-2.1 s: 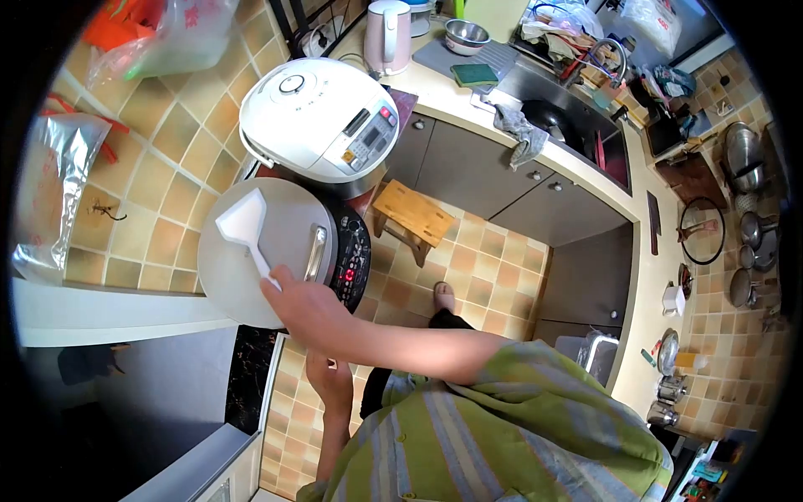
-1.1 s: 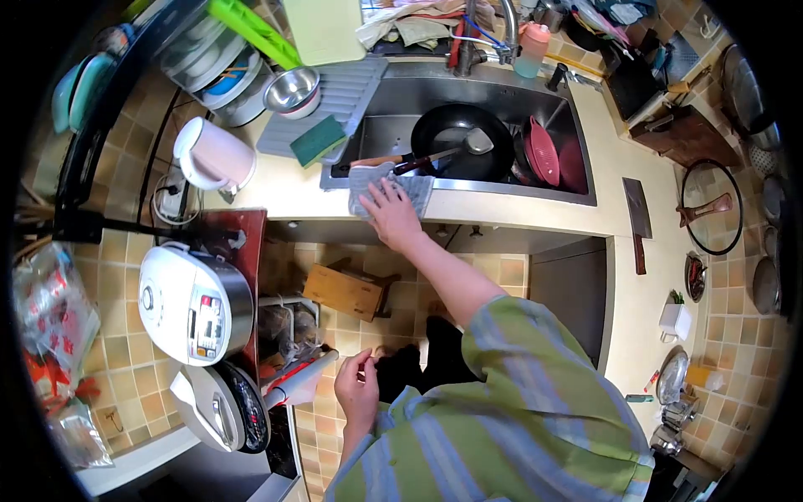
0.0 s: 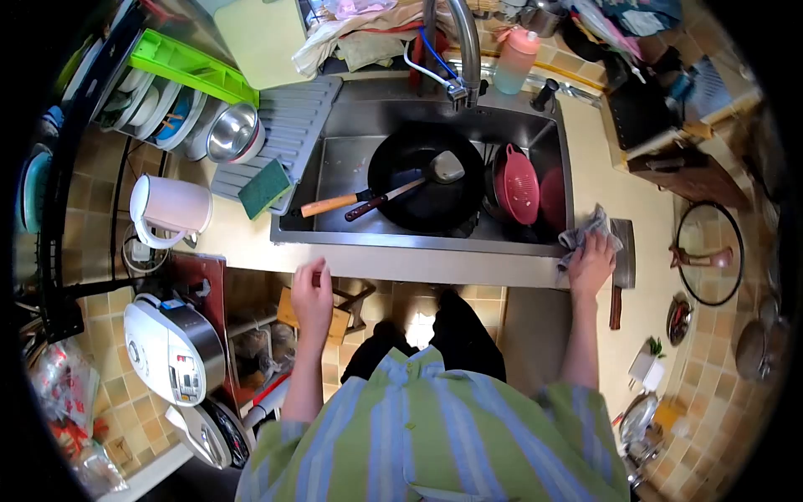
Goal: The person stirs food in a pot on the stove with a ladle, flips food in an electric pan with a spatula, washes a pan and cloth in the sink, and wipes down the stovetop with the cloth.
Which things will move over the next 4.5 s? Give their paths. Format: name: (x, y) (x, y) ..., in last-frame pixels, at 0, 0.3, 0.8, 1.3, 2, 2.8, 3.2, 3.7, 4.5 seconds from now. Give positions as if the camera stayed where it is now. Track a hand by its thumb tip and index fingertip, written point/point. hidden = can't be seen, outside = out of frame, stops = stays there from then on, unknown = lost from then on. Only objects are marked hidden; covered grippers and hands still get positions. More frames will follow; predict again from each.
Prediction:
gray striped cloth: (590, 236) (586, 205) stops
black wok with wooden handle: (425, 177) (425, 177) (428, 174) (423, 172) (422, 162) (421, 148) stops
metal spatula with dark red handle: (408, 187) (415, 181) (389, 184) (376, 174) (359, 160) (387, 181) (386, 188) (403, 189) (420, 193)
small gray dishrag: (462, 228) (462, 228) (462, 228) (466, 239) (493, 201) (442, 194) (442, 194) (444, 183) (429, 174)
left hand: (325, 271)/(322, 263) (371, 208)/(355, 203) (341, 212)/(332, 201) (336, 209)/(334, 202) (348, 214)/(337, 229) (348, 223)/(345, 217) (361, 234)/(353, 234) (396, 237)/(387, 253) (411, 223)/(395, 234)
right hand: (582, 251)/(588, 235) (559, 234)/(559, 221) (512, 229)/(505, 225) (461, 240)/(460, 241) (496, 174)/(506, 173) (447, 72)/(445, 63) (463, 65)/(456, 59) (441, 187)/(442, 181) (434, 174)/(440, 175)

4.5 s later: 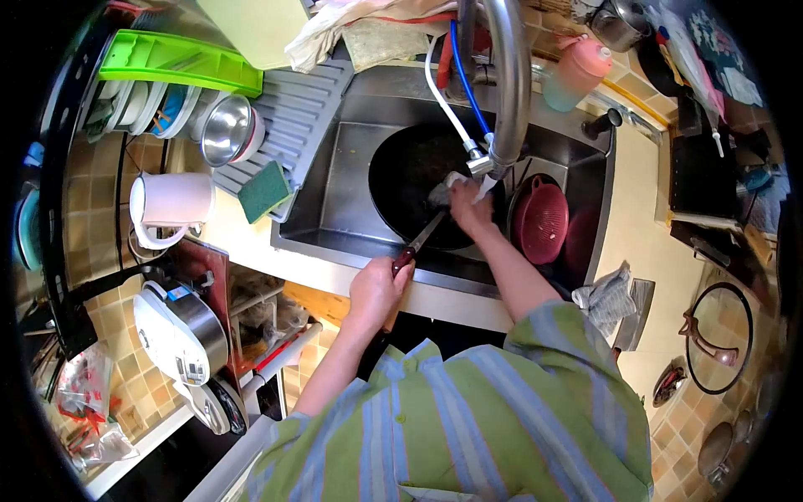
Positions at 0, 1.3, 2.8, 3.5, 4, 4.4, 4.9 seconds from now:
black wok with wooden handle: (433, 186) (433, 186) (420, 179) (400, 174) (400, 173) (396, 169) (404, 176)
metal spatula with dark red handle: (429, 228) (411, 227) (395, 228) (334, 214) (337, 208) (338, 207) (347, 207)
small gray dishrag: (448, 190) (421, 191) (481, 183) (477, 170) (445, 145) (378, 171) (397, 215)
left hand: (411, 268)/(393, 274) (374, 260)/(400, 271) (383, 293)/(383, 292) (343, 270)/(339, 270) (350, 271)/(342, 268) (352, 270)/(343, 268) (361, 275)/(350, 272)
right hand: (455, 188)/(462, 188) (431, 199)/(429, 191) (479, 194)/(478, 186) (463, 206)/(464, 197) (437, 174)/(436, 154) (376, 179)/(380, 170) (401, 227)/(406, 231)

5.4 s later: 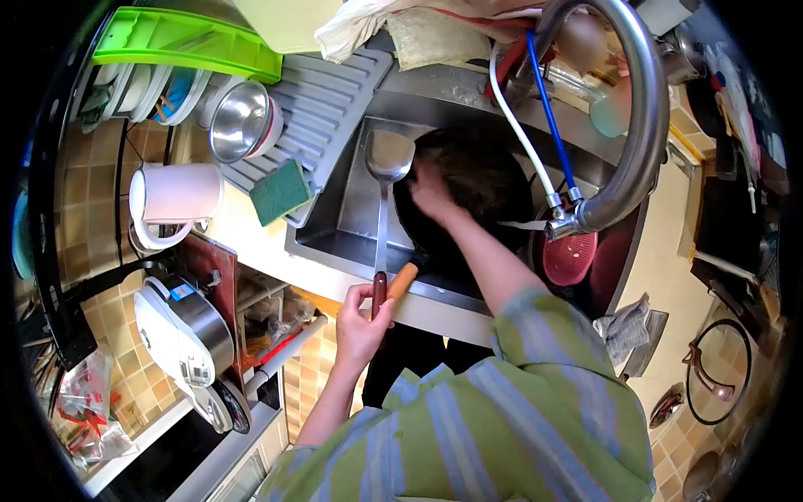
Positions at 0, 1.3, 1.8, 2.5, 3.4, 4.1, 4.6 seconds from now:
black wok with wooden handle: (462, 198) (463, 198) (464, 194) (463, 199) (468, 201) (441, 208) (474, 217)
metal spatula with dark red handle: (383, 218) (382, 218) (383, 218) (382, 216) (381, 253) (361, 253) (379, 275)
small gray dishrag: (425, 163) (484, 151) (419, 169) (489, 154) (459, 238) (542, 255) (545, 255)
left hand: (390, 301)/(376, 292) (390, 299)/(375, 292) (390, 301)/(376, 292) (389, 300)/(375, 292) (397, 296)/(398, 302) (392, 352)/(375, 313) (397, 355)/(392, 311)
right hand: (411, 186)/(416, 164) (477, 180)/(470, 159) (411, 182)/(417, 179) (472, 183)/(474, 162) (463, 249)/(471, 238) (538, 250)/(548, 249) (556, 249)/(556, 249)

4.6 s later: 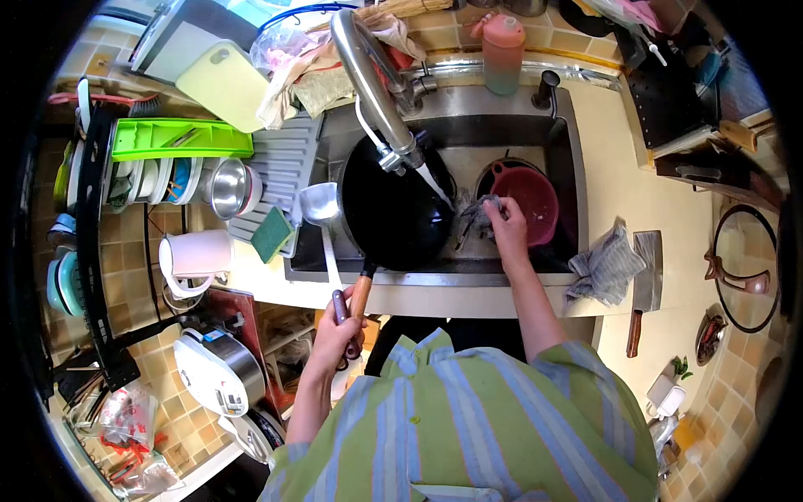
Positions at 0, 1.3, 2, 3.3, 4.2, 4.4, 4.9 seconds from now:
metal spatula with dark red handle: (331, 261) (311, 233) (364, 233) (416, 220) (341, 228) (341, 217) (333, 215)
small gray dishrag: (481, 213) (464, 224) (432, 195) (450, 197) (416, 229) (378, 196) (378, 225)
left hand: (358, 321)/(353, 291) (313, 287)/(320, 261) (346, 283)/(363, 267) (406, 219)/(427, 223) (332, 292)/(325, 278) (331, 284)/(325, 270) (330, 281)/(325, 267)
right hand: (486, 203)/(491, 206) (471, 210)/(469, 212) (434, 193)/(432, 190) (464, 195)/(466, 189) (400, 251)/(394, 245) (374, 211)/(366, 196) (382, 241)/(372, 226)

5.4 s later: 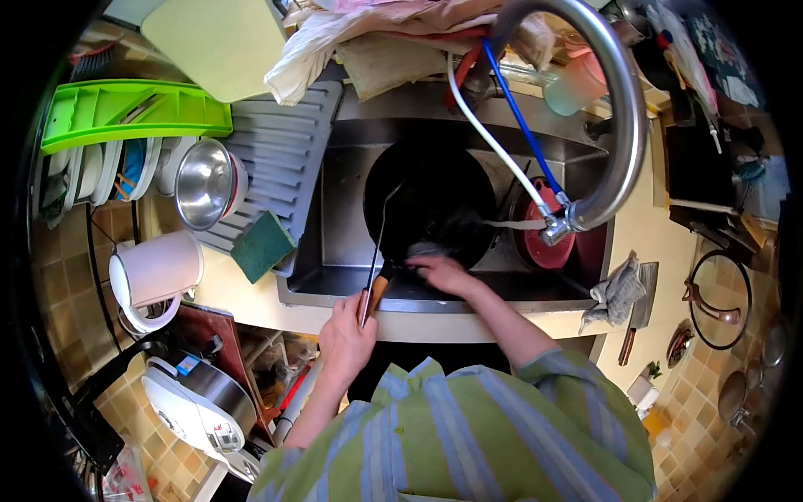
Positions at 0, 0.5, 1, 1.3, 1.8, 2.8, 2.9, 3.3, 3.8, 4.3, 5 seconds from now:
black wok with wooden handle: (429, 208) (444, 218) (381, 227) (349, 245) (349, 249) (379, 268) (378, 269) (391, 304) (413, 378) (560, 433) (592, 427)
metal spatula with dark red handle: (378, 248) (412, 261) (359, 293) (348, 314) (354, 320) (340, 317) (336, 310) (352, 329) (350, 407) (495, 457) (566, 431)
small gray dishrag: (427, 251) (527, 272) (513, 78) (472, 68) (564, 137) hidden hidden hidden hidden hidden hidden
left hand: (367, 319)/(360, 294) (409, 320)/(413, 323) (407, 395)/(390, 391) (417, 409)/(391, 406) (423, 406)/(394, 403) (380, 400)/(364, 385) (374, 398)/(359, 376) (386, 406)/(365, 389) (385, 450)/(380, 438) outside/(466, 501) (531, 486)/(529, 481)
right hand: (424, 269)/(415, 257) (518, 272)/(518, 270) (516, 92)/(510, 81) (475, 67)/(473, 60) (562, 138)/(556, 117) (561, 400)/(576, 393) (547, 433)/(558, 428) (526, 469)/(533, 466) (528, 474)/(530, 471) (531, 471)/(534, 467) (443, 490)/(438, 488)

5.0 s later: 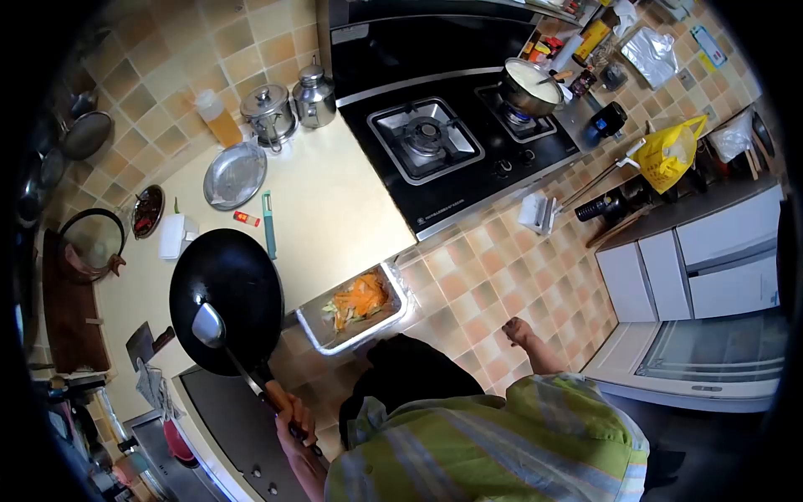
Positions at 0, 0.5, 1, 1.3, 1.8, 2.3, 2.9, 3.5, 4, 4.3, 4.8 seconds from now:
gray striped cloth: (153, 387) (153, 387) (153, 387) (153, 387) (153, 387) (153, 387) (153, 387) (152, 388) (152, 466) outside outside
black wok with wooden handle: (227, 301) (221, 294) (210, 290) (210, 290) (210, 290) (210, 290) (210, 290) (210, 290) (210, 290) (210, 290) hidden
metal spatula with dark red handle: (236, 364) (242, 347) (237, 333) (237, 333) (237, 333) (237, 333) hidden hidden hidden hidden hidden
left hand: (283, 409)/(291, 398) (264, 391)/(281, 377) (385, 473)/(397, 467) (433, 442)/(442, 438) (455, 401)/(460, 394) (455, 443)/(451, 439) (465, 495)/(461, 491) outside outside outside outside
right hand: (501, 325)/(504, 326) (535, 284)/(539, 285) (540, 167)/(540, 150) (531, 161)/(529, 152) (524, 153)/(536, 158) (460, 326)/(446, 319) outside (172, 409)/(167, 400) (155, 478)/(151, 473) outside (162, 498)/outside

